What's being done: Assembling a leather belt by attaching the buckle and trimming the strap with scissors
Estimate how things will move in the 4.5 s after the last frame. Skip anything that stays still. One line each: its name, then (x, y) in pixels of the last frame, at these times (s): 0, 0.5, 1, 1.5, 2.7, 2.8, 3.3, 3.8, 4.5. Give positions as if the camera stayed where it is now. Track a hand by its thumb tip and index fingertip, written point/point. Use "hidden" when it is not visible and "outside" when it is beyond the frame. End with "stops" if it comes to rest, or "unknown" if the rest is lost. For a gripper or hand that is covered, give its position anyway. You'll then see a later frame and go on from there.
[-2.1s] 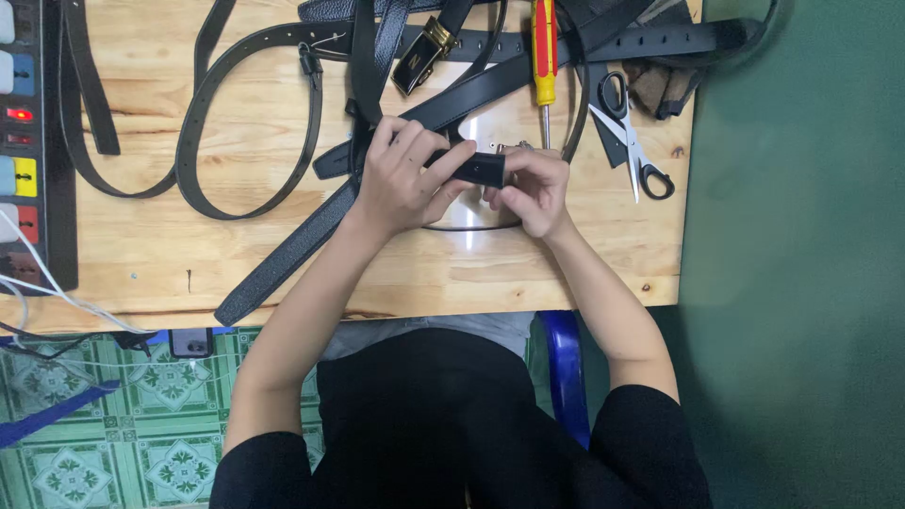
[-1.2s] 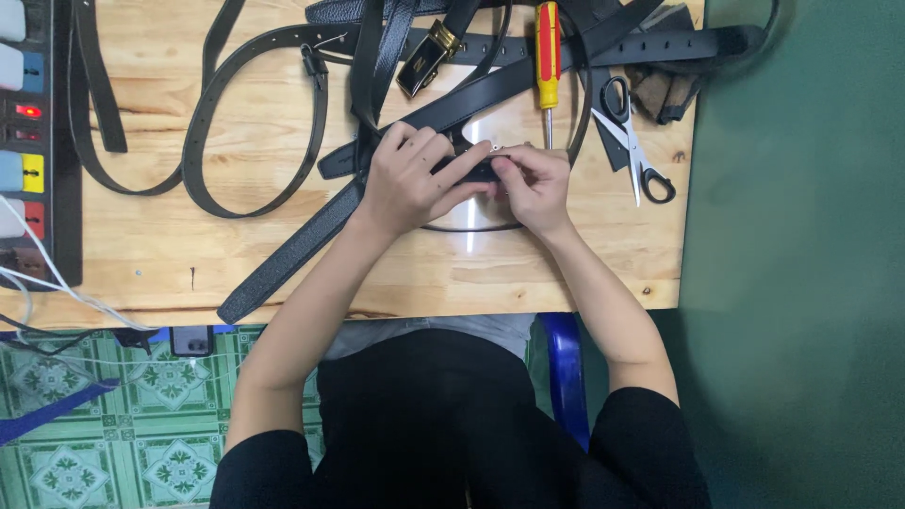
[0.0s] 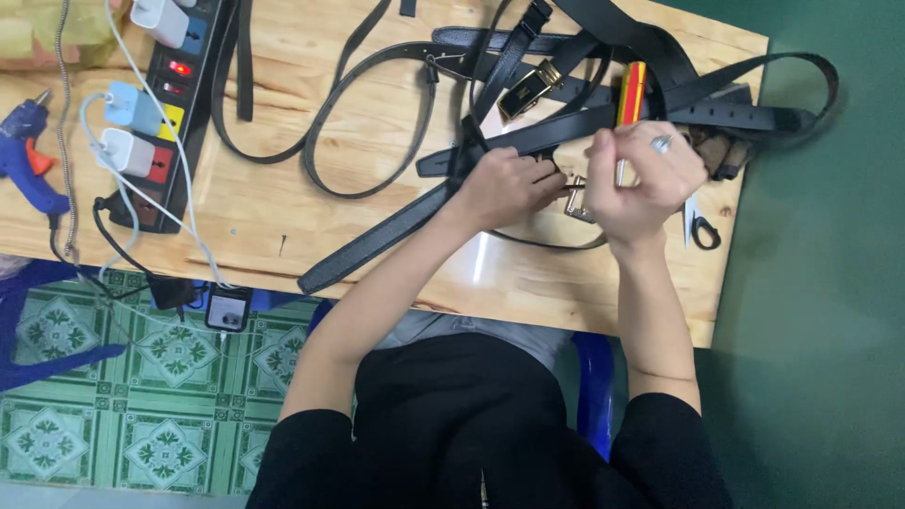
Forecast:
black leather belt strap: (474, 148) (422, 141) (478, 146) (478, 147) (456, 134) (454, 137) (462, 138) (455, 132) (436, 124)
black-handled scissors: (694, 212) (694, 212) (632, 135) (649, 157) (510, 189) (521, 191) (667, 169) (655, 132) (540, 94)
left hand: (570, 188)/(556, 183) (523, 163)/(522, 150) (488, 154)/(479, 146) (486, 149)/(476, 145) (460, 132)/(452, 131) (461, 132)/(453, 130) (472, 131)/(466, 131) (463, 127)/(457, 122) (437, 116)/(439, 114)
right hand: (609, 128)/(599, 157) (701, 88)/(691, 97) (648, 185)/(647, 166) (640, 187)/(644, 169) (511, 188)/(507, 178) (486, 203)/(485, 183) (664, 173)/(671, 163) (648, 176)/(671, 162) (497, 152)/(507, 142)

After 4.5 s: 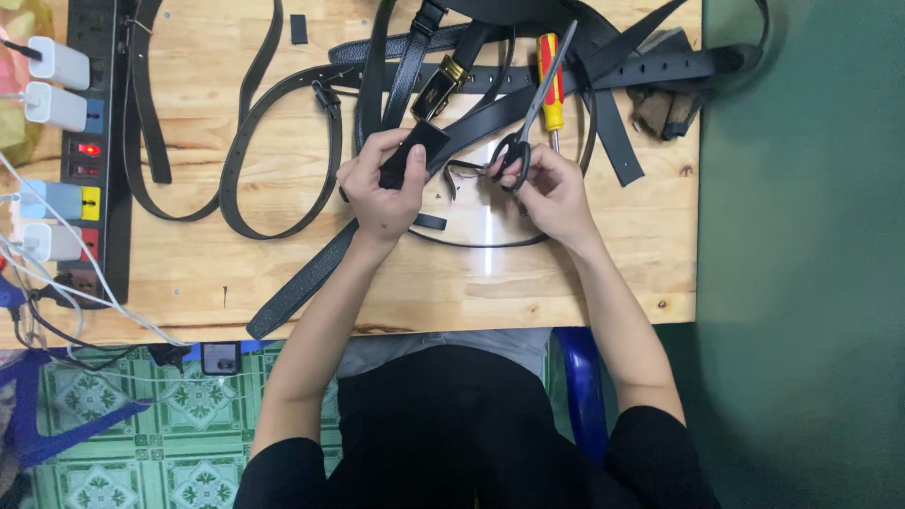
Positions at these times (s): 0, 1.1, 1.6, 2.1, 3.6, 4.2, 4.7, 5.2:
black leather belt strap: (417, 150) (418, 152) (418, 157) (418, 157) (432, 164) (434, 166) (430, 163) (436, 170)
black-handled scissors: (529, 124) (469, 179) (466, 183) (467, 180) (476, 189) stops
left hand: (419, 141)/(420, 140) (421, 144)/(423, 146) (427, 145)/(430, 151) (425, 146)/(430, 149) (440, 152)/(443, 168) (443, 158)/(446, 173) (438, 153)/(444, 170) (443, 159)/(445, 175)
right hand: (489, 178)/(500, 168) (458, 225)/(473, 208) (457, 228)/(469, 211) (458, 226)/(471, 211) (460, 236)/(474, 220) stops

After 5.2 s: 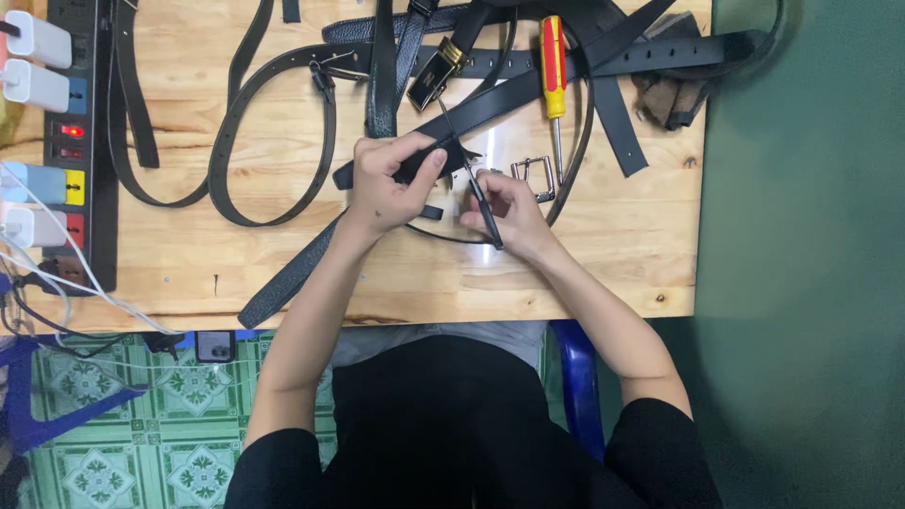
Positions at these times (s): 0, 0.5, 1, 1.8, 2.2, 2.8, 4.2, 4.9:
black leather belt strap: (431, 157) (435, 163) (431, 165) (436, 167) (432, 159) (454, 166) (434, 165) (433, 163)
black-handled scissors: (472, 178) (473, 181) (470, 181) (476, 176) (564, 138) (564, 137) (488, 176) (515, 156)
left hand: (439, 146)/(441, 163) (444, 151)/(448, 165) (444, 154)/(442, 166) (445, 157)/(448, 168) (439, 148)/(446, 159) (462, 157)/(476, 139) (449, 154)/(456, 149) (443, 149)/(455, 142)
right hand: (457, 220)/(473, 213) (458, 219)/(462, 211) (450, 220)/(464, 216) (453, 219)/(477, 217) (522, 159)/(544, 169) (535, 140)/(558, 164) (480, 218)/(500, 209) (484, 198)/(503, 195)

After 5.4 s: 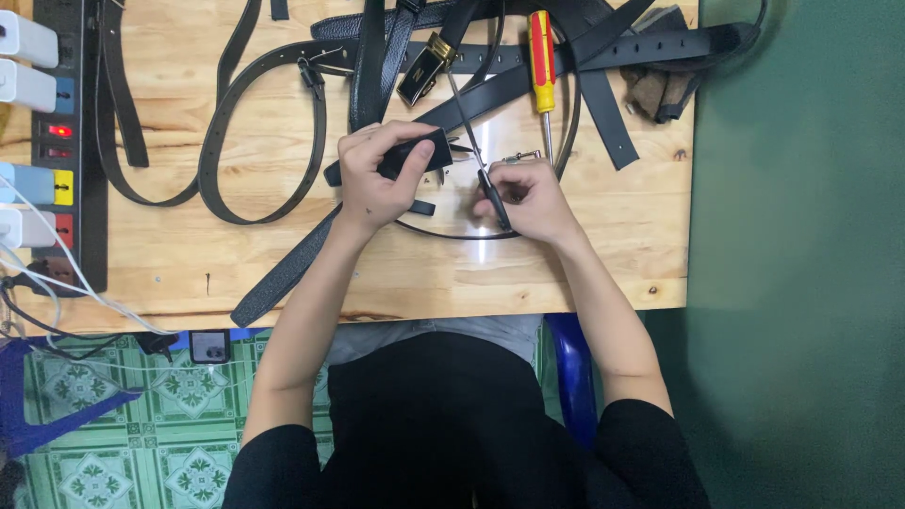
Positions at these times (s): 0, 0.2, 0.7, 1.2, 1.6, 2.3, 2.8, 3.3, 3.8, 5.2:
black leather belt strap: (419, 153) (419, 151) (418, 155) (416, 156) (416, 153) (418, 153) (412, 153) (451, 162) (455, 158) (425, 151)
black-handled scissors: (479, 163) (471, 166) (467, 172) (467, 173) (468, 174) (464, 169) (512, 146) (637, 186) (635, 183) (630, 180)
left hand: (429, 137)/(439, 133) (428, 136)/(436, 135) (433, 138)/(438, 135) (431, 139)/(435, 134) (430, 136)/(436, 137) (428, 136)/(432, 136) (419, 134)/(427, 134) (455, 156)/(484, 143) (459, 157)/(482, 141) (453, 151)/(447, 113)
right hand: (465, 211)/(480, 204) (460, 211)/(474, 203) (456, 216)/(481, 212) (458, 214)/(483, 210) (459, 217)/(480, 210) (459, 210)/(484, 213) (485, 184)/(501, 184) (622, 216)/(634, 226) (631, 210)/(641, 214) (500, 106)/(508, 95)

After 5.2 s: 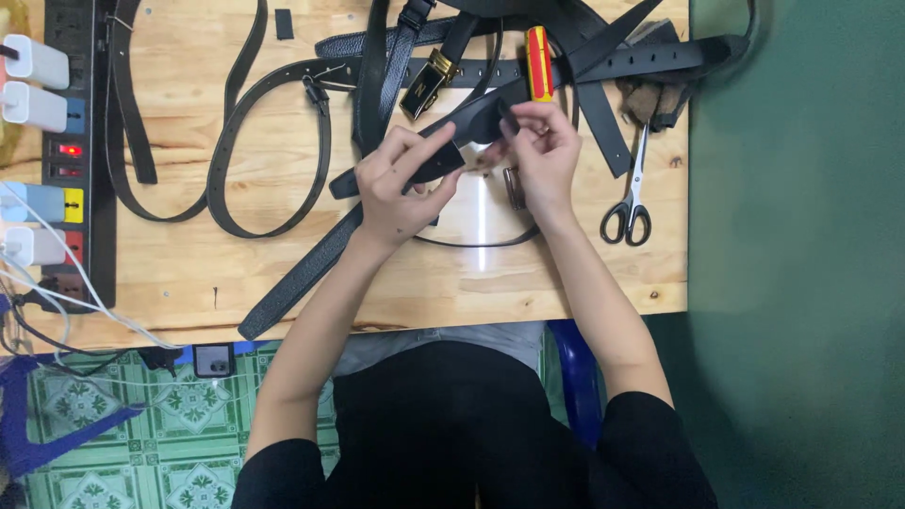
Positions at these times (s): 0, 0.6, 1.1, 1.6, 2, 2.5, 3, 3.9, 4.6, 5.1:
black leather belt strap: (431, 164) (436, 164) (439, 172) (444, 168) (452, 162) (446, 168) (446, 174) (437, 172) (444, 170) (425, 170)
small folded black leather piece: (495, 120) (467, 172) (467, 166) (473, 160) (483, 154) (479, 163) (478, 171) (477, 158) (475, 162) (457, 162)
left hand: (458, 163)/(452, 127) (461, 175)/(443, 149) (467, 182)/(464, 150) (460, 174)/(464, 154) (464, 172)/(465, 144) (466, 174)/(463, 142) (461, 174)/(461, 142) (460, 178)/(458, 142) (463, 175)/(455, 156) (448, 168)/(436, 163)
right hand: (502, 119)/(510, 108) (464, 179)/(483, 167) (463, 178)/(483, 146) (470, 172)/(483, 135) (477, 164)/(492, 120) (472, 173)/(496, 128) (469, 177)/(483, 162) (471, 168)/(479, 136) (471, 173)/(483, 144) (472, 173)/(482, 148)

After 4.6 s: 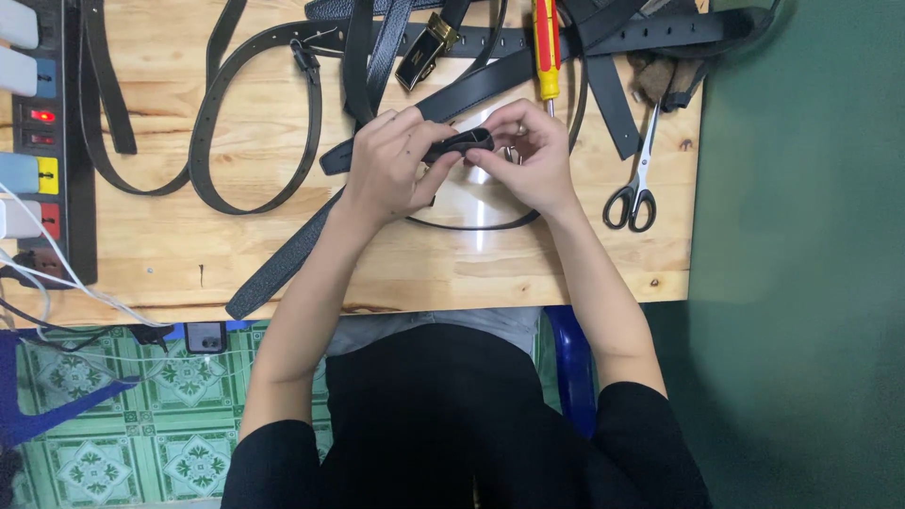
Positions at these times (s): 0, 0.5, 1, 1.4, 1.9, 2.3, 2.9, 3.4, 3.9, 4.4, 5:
black leather belt strap: (441, 147) (421, 147) (419, 151) (419, 153) (429, 154) (440, 153) (448, 151) (442, 149) (435, 147) (436, 149) (408, 147)
small folded black leather piece: (475, 140) (455, 139) (456, 141) (455, 145) (461, 145) (469, 147) (470, 151) (470, 145) (463, 142) (461, 144) (497, 110)
left hand: (462, 154)/(454, 132) (445, 146)/(433, 139) (444, 145)/(433, 141) (443, 147)/(438, 145) (448, 148)/(443, 141) (451, 151)/(450, 140) (452, 155)/(457, 140) (455, 160)/(451, 143) (453, 155)/(457, 131) (448, 155)/(463, 126) (443, 140)/(443, 136)
right hand: (470, 151)/(484, 120) (471, 152)/(482, 124) (470, 151)/(482, 127) (461, 160)/(470, 131) (460, 157)/(466, 137) (460, 158)/(464, 135) (466, 158)/(474, 144) (467, 155)/(472, 131) (465, 154)/(469, 132) (461, 153)/(466, 134) (509, 114)/(513, 89)

